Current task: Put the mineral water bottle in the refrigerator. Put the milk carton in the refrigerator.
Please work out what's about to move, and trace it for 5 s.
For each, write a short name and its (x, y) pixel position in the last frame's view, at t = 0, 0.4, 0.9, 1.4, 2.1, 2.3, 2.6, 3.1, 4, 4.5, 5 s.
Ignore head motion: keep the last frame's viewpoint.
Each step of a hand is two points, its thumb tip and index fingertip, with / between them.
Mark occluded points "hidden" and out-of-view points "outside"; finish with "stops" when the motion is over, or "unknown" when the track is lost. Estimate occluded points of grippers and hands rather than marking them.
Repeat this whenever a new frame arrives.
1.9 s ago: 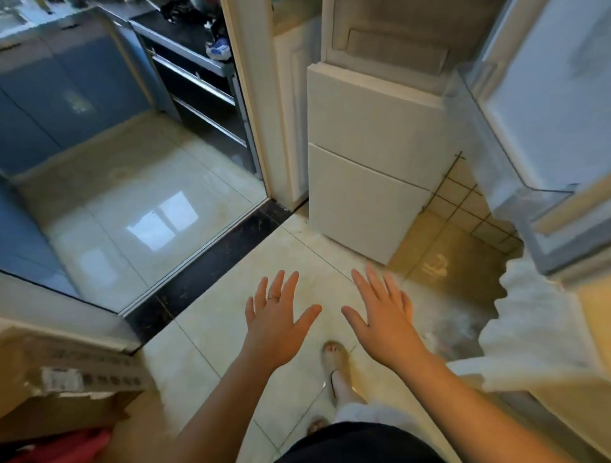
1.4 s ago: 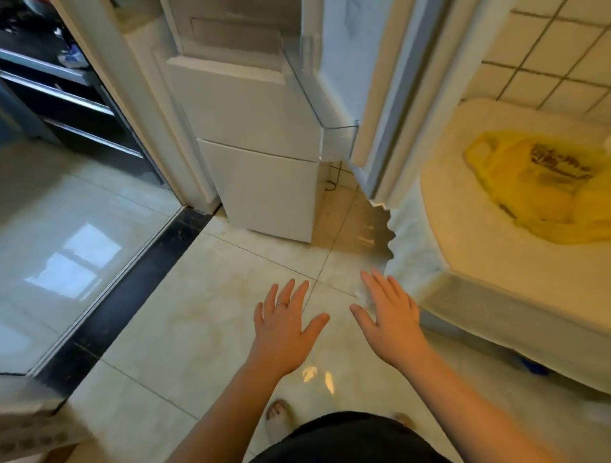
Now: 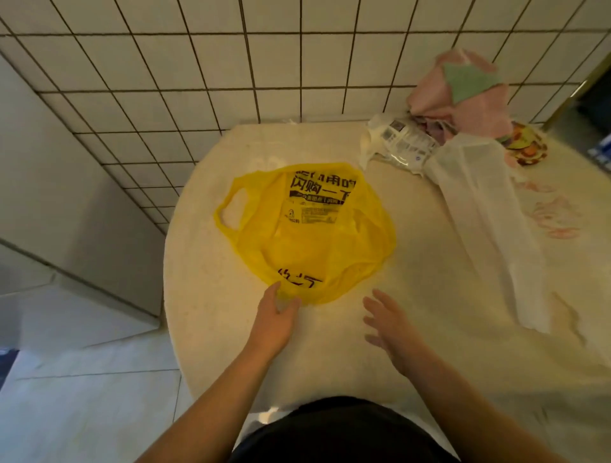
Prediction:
yellow plastic bag: (310, 229) (309, 230) (300, 173) (295, 148) stops
white plastic bag with red print: (520, 224) (520, 224) (520, 224) (520, 224) (520, 224) (520, 224) (520, 224) (520, 224) (484, 225) (468, 208) (412, 196)
left hand: (299, 295)/(278, 280) (280, 267)/(258, 262) (276, 198)/(259, 196) (271, 162)/(254, 165) (334, 265)/(323, 244) (369, 292)/(359, 265) (439, 321)/(430, 299) (585, 314)/(529, 275) (542, 272)/(539, 258) (516, 199)/(537, 191) (356, 159)/(365, 154)
right hand: (364, 301)/(369, 293) (354, 264)/(349, 272) (334, 189)/(327, 193) (322, 155)/(317, 163) (364, 252)/(361, 246) (402, 280)/(399, 263) (486, 309)/(479, 286) outside outside outside (541, 122)/(557, 122)

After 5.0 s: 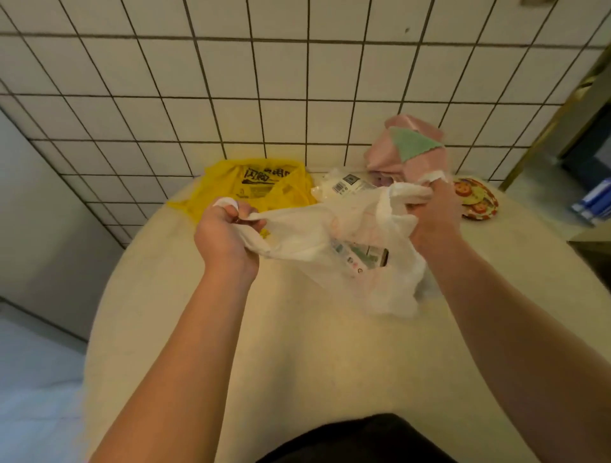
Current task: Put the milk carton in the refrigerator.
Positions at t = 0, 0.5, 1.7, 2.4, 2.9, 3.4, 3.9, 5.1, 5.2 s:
white plastic bag with red print: (344, 248) (249, 256) (245, 305) (203, 296) (229, 299) (203, 287) (189, 306) (198, 334) (193, 334)
left hand: (237, 216)/(235, 213) (53, 196)/(32, 196) (127, 253)/(135, 246) (132, 221)/(128, 234) (175, 222)/(173, 228) (168, 237)/(165, 221) (167, 323)/(171, 318) (162, 350)/(164, 326) (162, 340)/(157, 306)
right hand: (424, 188)/(429, 190) (272, 181)/(258, 183) (271, 257)/(263, 256) (250, 208)/(247, 199) (278, 230)/(277, 218) (224, 233)/(234, 202) (237, 305)/(229, 274) (222, 317)/(223, 274) (210, 307)/(215, 271)

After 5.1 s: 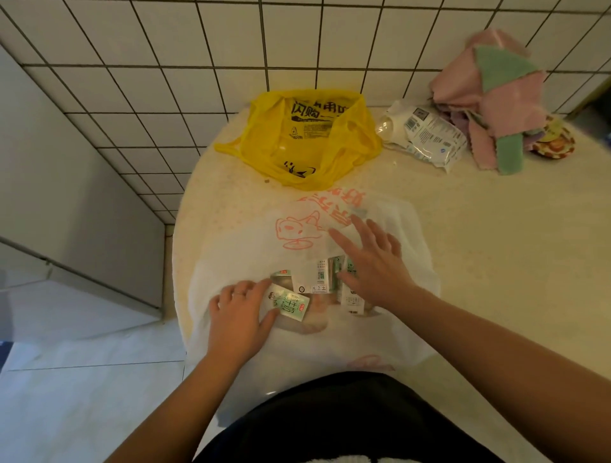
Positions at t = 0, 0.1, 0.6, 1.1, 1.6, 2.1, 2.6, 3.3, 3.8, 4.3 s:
white plastic bag with red print: (315, 291) (310, 291) (300, 276) (301, 274) (299, 278) (303, 284) stops
green and white milk carton: (288, 303) (288, 303) (288, 303) (288, 303) (288, 303) (285, 304) (275, 286) (272, 428) outside hidden
green and white milk carton: (313, 277) (313, 277) (313, 277) (313, 277) (306, 270) (309, 270) (325, 232) (358, 299) outside outside
left hand: (277, 308)/(268, 283) (273, 298)/(260, 263) (263, 247)/(226, 214) (246, 246)/(226, 233) (260, 306)/(263, 301) (279, 304)/(282, 282) (269, 297)/(260, 272) (262, 443)/(283, 406) outside unknown
right hand: (338, 272)/(334, 227) (322, 263)/(320, 223) (314, 220)/(304, 217) (300, 220)/(294, 206) (295, 262)/(290, 228) (290, 271)/(299, 229) (309, 245)/(324, 218) (404, 370)/(371, 353) outside outside

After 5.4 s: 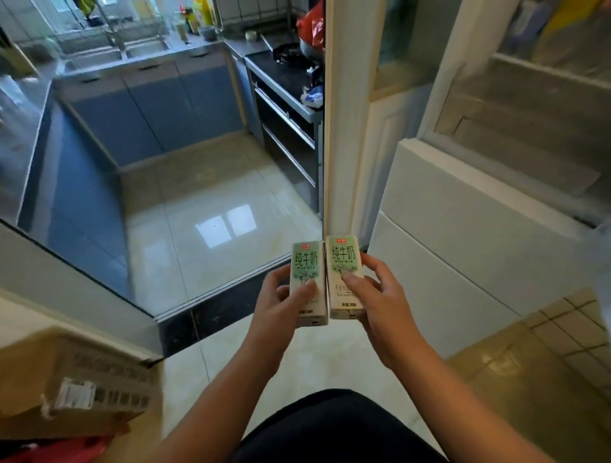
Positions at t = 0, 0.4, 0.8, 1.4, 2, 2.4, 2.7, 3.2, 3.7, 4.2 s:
green and white milk carton: (308, 283) (381, 177) (443, 74) (524, 38) (505, 98) (489, 117) (489, 130) (483, 127) (503, 99) (496, 102)
green and white milk carton: (345, 277) (413, 175) (476, 75) (558, 34) (533, 103) (516, 115) (518, 109) (517, 119) (516, 119) (513, 115)
left hand: (310, 283)/(301, 268) (382, 172)/(377, 166) (446, 59)/(442, 57) (531, 6)/(528, 15) (512, 73)/(505, 83) (498, 103)/(489, 108) (506, 98)/(507, 92) (487, 112)/(505, 101) (491, 104)/(507, 89) (492, 103)/(499, 99)
right hand: (347, 275)/(351, 253) (421, 177)/(426, 160) (476, 76)/(490, 57) (561, 13)/(555, 25) (542, 87)/(523, 104) (521, 108)/(508, 117) (519, 115)/(515, 116) (524, 121)/(521, 128) (524, 120)/(519, 131) (517, 120)/(515, 127)

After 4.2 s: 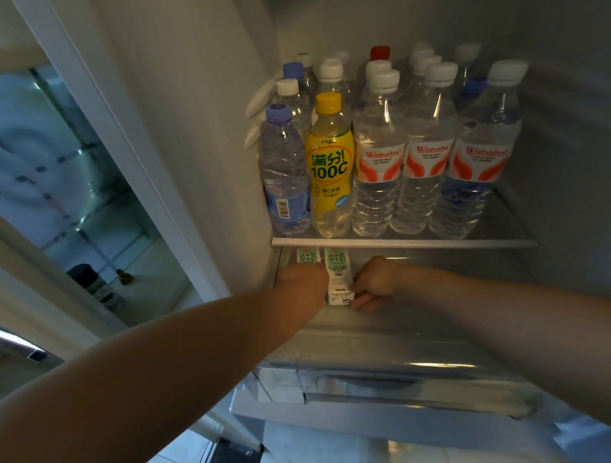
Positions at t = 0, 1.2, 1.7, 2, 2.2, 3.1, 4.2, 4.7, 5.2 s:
green and white milk carton: (308, 263) (306, 258) (304, 271) (304, 279) (304, 279) (304, 279) hidden hidden hidden
left hand: (311, 288)/(313, 272) (315, 294)/(311, 280) (326, 325)/(313, 271) (299, 442)/(274, 358) outside unknown
right hand: (349, 290)/(352, 293) (350, 304)/(343, 272) (354, 337)/(354, 276) (339, 442)/(352, 359) outside/(340, 457) unknown

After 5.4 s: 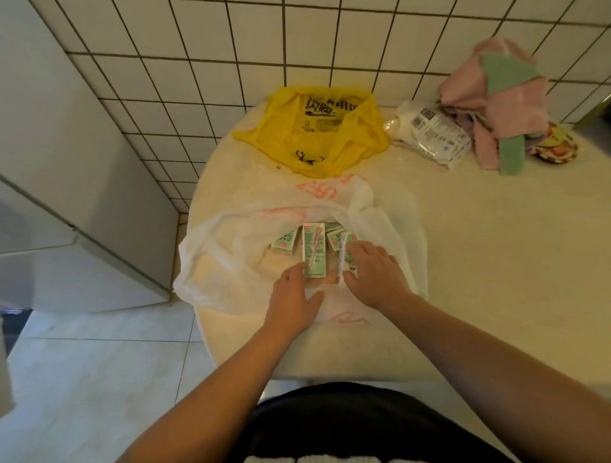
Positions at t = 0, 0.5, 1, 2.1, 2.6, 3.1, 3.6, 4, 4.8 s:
green and white milk carton: (314, 250) (314, 246) (303, 255) (305, 338) outside outside outside outside outside
green and white milk carton: (347, 254) (351, 247) (346, 240) (379, 292) (307, 407) outside outside outside outside
left hand: (321, 293)/(305, 267) (325, 262)/(307, 250) (310, 266)/(304, 263) (295, 329)/(319, 320) outside/(247, 457) outside outside outside outside
right hand: (347, 271)/(348, 247) (340, 260)/(363, 229) (343, 255)/(360, 221) (390, 260)/(356, 276) (288, 395)/(279, 390) outside outside outside outside

